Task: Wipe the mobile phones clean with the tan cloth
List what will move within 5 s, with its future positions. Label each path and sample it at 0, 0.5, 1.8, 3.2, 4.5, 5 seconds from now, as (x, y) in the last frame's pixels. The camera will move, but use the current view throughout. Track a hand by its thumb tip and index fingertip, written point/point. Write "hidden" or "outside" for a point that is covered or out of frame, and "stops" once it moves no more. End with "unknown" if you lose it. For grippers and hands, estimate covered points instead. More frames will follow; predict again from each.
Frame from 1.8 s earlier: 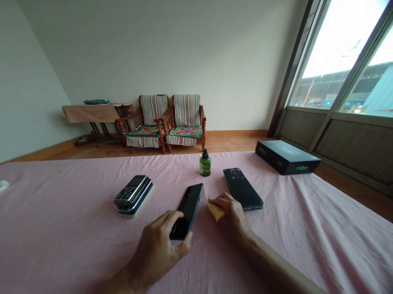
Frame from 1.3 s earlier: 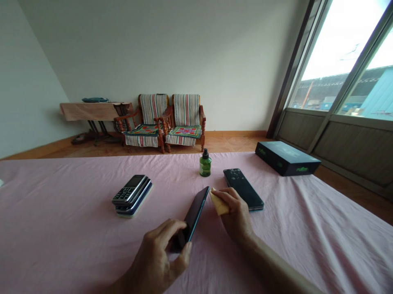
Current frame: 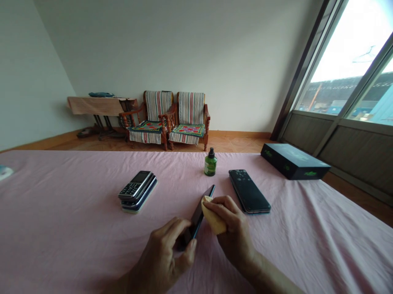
tan cloth: (213, 217) (204, 240) (194, 249) (222, 204) (194, 247) (205, 235)
left hand: (193, 242)/(197, 234) (193, 239)/(197, 238) (189, 236)/(193, 236) (188, 242)/(194, 241) (190, 235)/(195, 236) (175, 224)/(191, 214)
right hand: (212, 216)/(201, 206) (200, 239)/(191, 223) (195, 249)/(181, 234) (219, 201)/(212, 194) (195, 242)/(181, 227) (210, 232)/(197, 215)

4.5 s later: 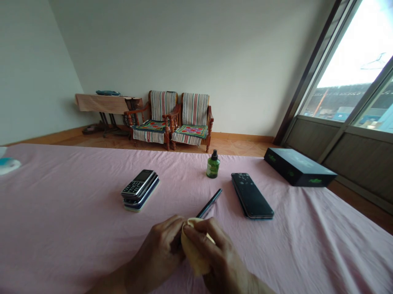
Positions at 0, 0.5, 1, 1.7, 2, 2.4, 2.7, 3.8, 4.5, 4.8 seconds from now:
black smartphone: (203, 212) (198, 214) (194, 218) (192, 212) (191, 211) (192, 210) (190, 209) (187, 205) (186, 202) (194, 206)
tan cloth: (195, 249) (206, 237) (212, 232) (216, 243) (204, 232) (203, 224) (198, 241) (214, 229) (200, 242) (203, 245)
left hand: (190, 237)/(196, 238) (176, 224)/(193, 215) (172, 226)/(188, 222) (177, 223)/(184, 220) (180, 225)/(186, 225) (181, 223)/(185, 224) (183, 224)/(186, 227) (179, 224)/(186, 220) (181, 222)/(184, 224) (179, 227)/(187, 232)
right hand: (196, 245)/(183, 228) (212, 235)/(199, 217) (209, 226)/(199, 215) (219, 237)/(208, 220) (205, 244)/(193, 230) (202, 249)/(188, 234) (202, 247)/(188, 229) (212, 222)/(202, 216) (198, 239)/(188, 229) (199, 239)/(189, 232)

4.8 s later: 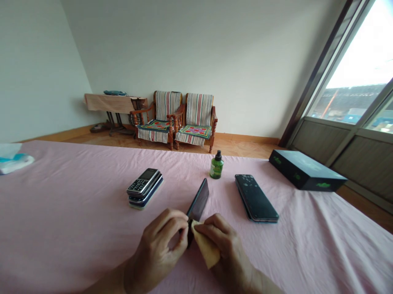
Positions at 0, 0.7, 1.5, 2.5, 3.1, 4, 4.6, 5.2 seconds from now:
black smartphone: (198, 206) (205, 224) (203, 225) (207, 215) (207, 216) (201, 219) (205, 218) (206, 220)
tan cloth: (206, 246) (224, 223) (217, 228) (210, 241) (199, 257) (216, 225) (225, 213) (229, 212)
left hand: (182, 226)/(191, 231) (190, 245)/(197, 245) (190, 245)/(197, 245) (189, 239)/(193, 245) (193, 241)/(192, 250) (189, 236)/(193, 240) (191, 238)/(196, 241) (193, 239)/(197, 242)
right hand: (202, 240)/(192, 232) (221, 215)/(213, 207) (216, 223)/(207, 212) (211, 237)/(199, 222) (198, 261)/(182, 248) (214, 220)/(204, 209) (223, 210)/(214, 200) (226, 206)/(219, 199)

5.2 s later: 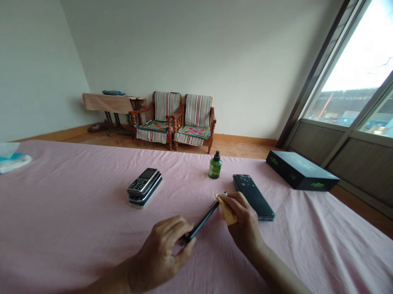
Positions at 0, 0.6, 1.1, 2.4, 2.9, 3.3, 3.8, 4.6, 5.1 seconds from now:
tan cloth: (227, 211) (224, 211) (230, 203) (224, 213) (220, 220) (219, 220) (216, 221) (221, 220) (228, 215)
left hand: (192, 236)/(196, 238) (188, 233)/(192, 234) (188, 232)/(192, 234) (186, 228)/(189, 231) (186, 229)/(190, 231) (187, 228)/(191, 230) (186, 227)/(188, 232) (184, 234)/(188, 234) (181, 243)/(192, 240)
right hand: (224, 205)/(217, 198) (224, 207)/(216, 196) (228, 198)/(223, 190) (222, 209)/(214, 199) (217, 210)/(210, 205) (217, 211)/(209, 204) (214, 214)/(206, 206) (218, 215)/(212, 207) (227, 209)/(224, 203)

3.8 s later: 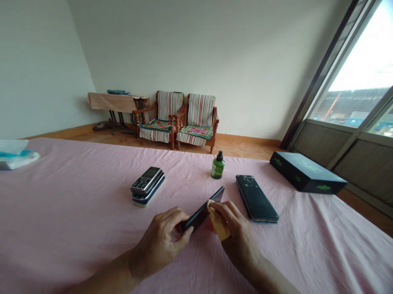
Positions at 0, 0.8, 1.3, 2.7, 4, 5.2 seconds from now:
black smartphone: (201, 212) (201, 214) (207, 220) (194, 203) (208, 218) (201, 207)
tan cloth: (219, 221) (223, 220) (231, 215) (223, 223) (226, 218) (209, 228)
left hand: (188, 226)/(191, 231) (186, 233)/(190, 233) (183, 242)/(194, 239) (190, 220)/(187, 220) (188, 231)/(202, 224) (196, 221)/(200, 219)
right hand: (216, 214)/(209, 206) (221, 216)/(214, 208) (230, 209)/(227, 204) (222, 214)/(216, 212) (224, 212)/(219, 210) (216, 248)/(198, 231)

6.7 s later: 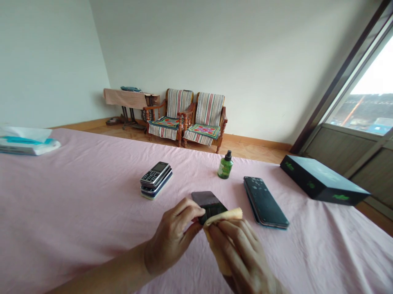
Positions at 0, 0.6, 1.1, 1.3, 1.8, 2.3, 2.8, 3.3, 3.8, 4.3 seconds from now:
tan cloth: (218, 231) (223, 230) (218, 223) (218, 221) (219, 220) (221, 218) (230, 237) (229, 236) (224, 239) (228, 237)
left hand: (202, 222)/(207, 218) (201, 219)/(205, 215) (202, 221)/(206, 217) (201, 222)/(207, 218) (201, 222)/(206, 219) (200, 219)/(205, 216) (200, 215)/(202, 211) (200, 216)/(203, 213) stops
right hand: (222, 243)/(208, 231) (226, 238)/(215, 223) (223, 247)/(208, 228) (221, 245)/(206, 230) (222, 246)/(205, 232) (225, 244)/(209, 227) (227, 231)/(221, 220) (228, 231)/(218, 220) (224, 236)/(214, 223) (226, 233)/(217, 223)

